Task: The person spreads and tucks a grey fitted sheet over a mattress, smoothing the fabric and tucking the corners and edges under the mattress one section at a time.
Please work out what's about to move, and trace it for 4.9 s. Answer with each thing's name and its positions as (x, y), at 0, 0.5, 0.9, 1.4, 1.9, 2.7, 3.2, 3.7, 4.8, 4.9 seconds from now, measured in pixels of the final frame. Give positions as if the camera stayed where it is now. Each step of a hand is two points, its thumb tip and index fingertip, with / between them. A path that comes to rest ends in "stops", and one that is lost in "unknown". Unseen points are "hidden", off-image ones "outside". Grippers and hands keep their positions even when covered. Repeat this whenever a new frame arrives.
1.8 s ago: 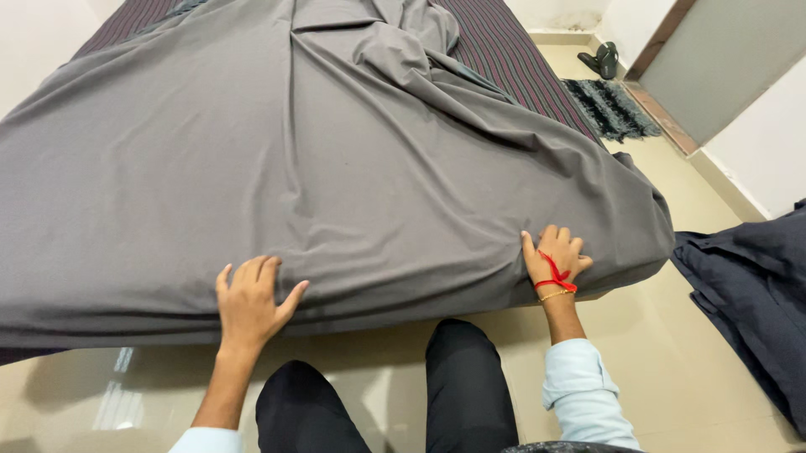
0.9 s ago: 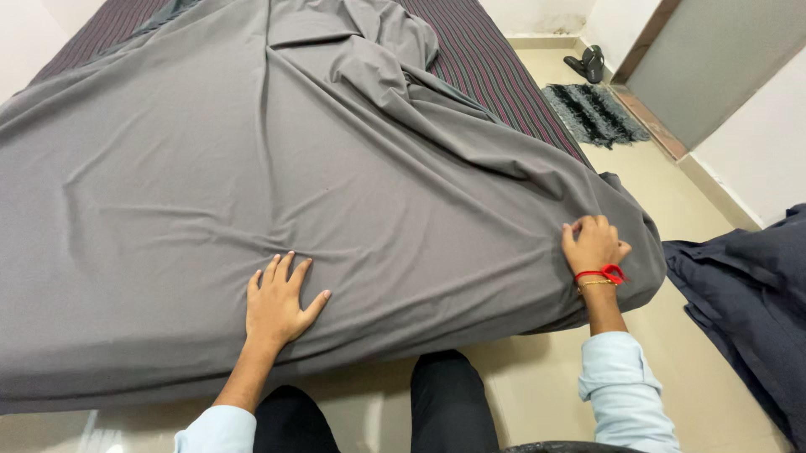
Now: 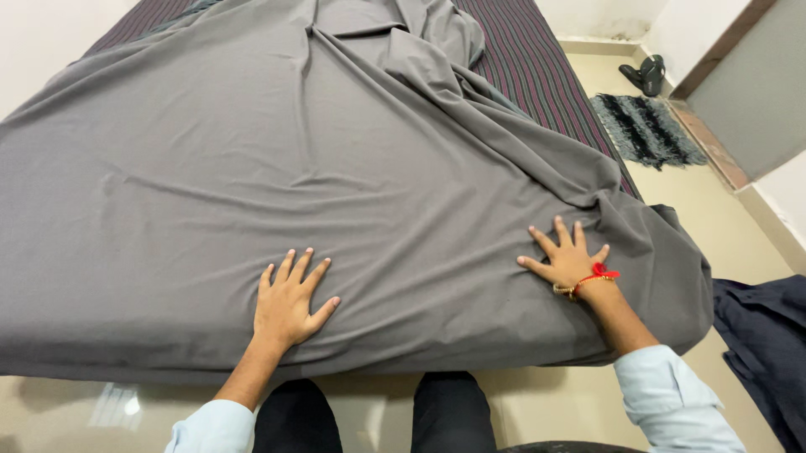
grey fitted sheet: (321, 170) (329, 172) (344, 179) (335, 171) (328, 172) (333, 174) (325, 176) (308, 180) (286, 187) (272, 193)
left hand: (337, 299)/(326, 258) (330, 288)/(314, 253) (330, 283)/(313, 254) (416, 361)/(402, 338) (401, 347)/(395, 351) (403, 336)/(389, 356) (412, 331)/(403, 343) (355, 341)/(340, 342) (237, 371)/(230, 353) (237, 371)/(230, 353)
right hand: (528, 258)/(541, 225) (631, 308)/(665, 314) (638, 317)/(632, 325) (574, 337)/(558, 325) (550, 336)/(544, 331) (596, 329)/(594, 323) (601, 356)/(622, 352) (411, 361)/(411, 333) (322, 386)/(341, 345) (317, 384)/(323, 352)

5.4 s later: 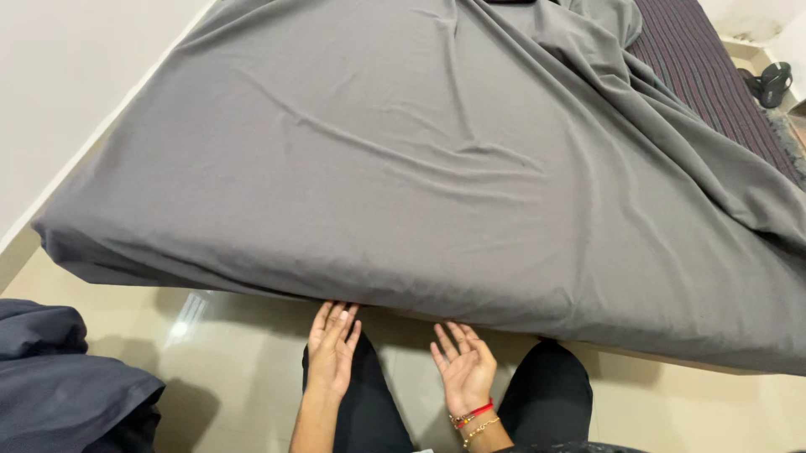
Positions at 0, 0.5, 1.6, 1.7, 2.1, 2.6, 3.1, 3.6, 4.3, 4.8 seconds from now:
grey fitted sheet: (447, 157) (420, 167) (426, 166) (422, 165) (419, 161) (411, 158) (397, 160) (411, 167) (387, 167) (401, 165)
left hand: (342, 318)/(335, 299) (294, 317)/(293, 299) (265, 280)/(267, 278) (266, 281)/(251, 281) (210, 275)/(211, 269) (204, 277)/(183, 287) (131, 276)/(138, 266) (132, 262)/(107, 282) (84, 240)/(75, 243) (160, 242)/(134, 221)
right hand: (469, 340)/(461, 328) (376, 313)/(376, 311) (354, 308)/(349, 302) (344, 333)/(337, 311) (294, 316)/(296, 301) (284, 311)/(271, 306) (268, 275)/(247, 279) (226, 324)/(234, 327) (260, 322)/(223, 271) (264, 306)/(222, 266)

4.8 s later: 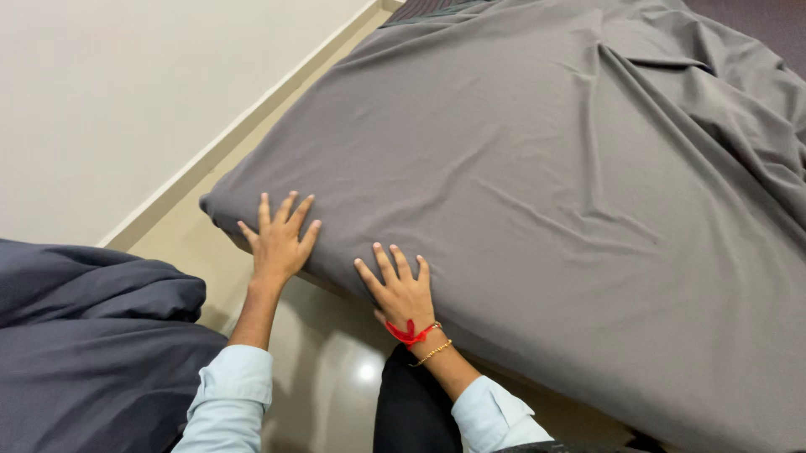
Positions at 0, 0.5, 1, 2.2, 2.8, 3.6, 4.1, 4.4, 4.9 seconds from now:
grey fitted sheet: (548, 208) (583, 219) (588, 226) (652, 249) (631, 244) (638, 235) (641, 209) (646, 202) (637, 199)
left hand: (304, 222)/(288, 197) (350, 221)/(340, 195) (461, 282)/(454, 240) (704, 443)/(717, 378) (670, 408)/(677, 364) (686, 377)/(677, 324) (753, 319)/(738, 274) (743, 333)/(733, 287) (730, 333)/(718, 283)
right hand: (378, 307)/(358, 261) (564, 386)/(603, 326) (601, 404)/(654, 368) (733, 451)/(781, 434) outside outside outside outside outside

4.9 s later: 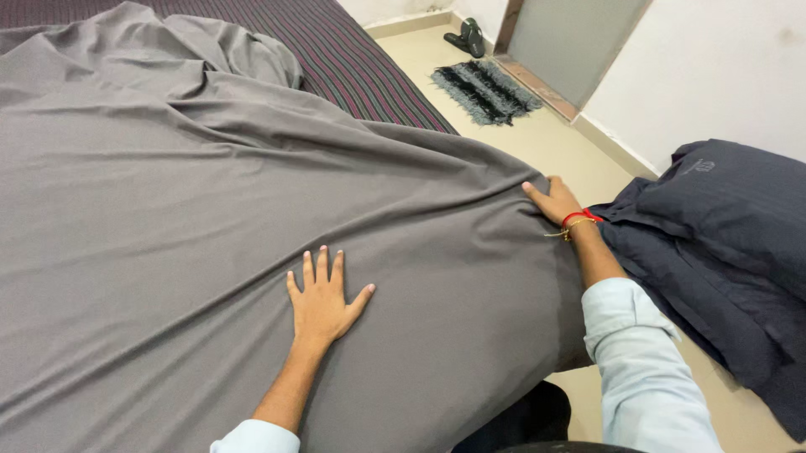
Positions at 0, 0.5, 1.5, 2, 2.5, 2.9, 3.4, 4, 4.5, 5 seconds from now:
grey fitted sheet: (227, 239) (252, 233) (194, 297) (190, 308) (189, 308) (207, 266) (203, 283) (223, 270) (255, 199) (219, 165)
left hand: (371, 288)/(337, 253) (367, 288)/(334, 251) (215, 250)/(197, 239) (153, 351)/(120, 329) (105, 366)/(55, 353) (115, 365)/(63, 353) (54, 352)/(7, 343) (236, 285)/(208, 265) (315, 221)/(283, 200) (334, 207)/(302, 187)
right hand: (529, 183)/(548, 179) (570, 215)/(578, 215) (415, 266)/(414, 220) (425, 269)/(426, 222) (364, 267)/(360, 217) (338, 216)/(343, 178) (334, 213)/(337, 179) (348, 231)/(352, 195) (428, 102)/(425, 84) (403, 89)/(405, 86)

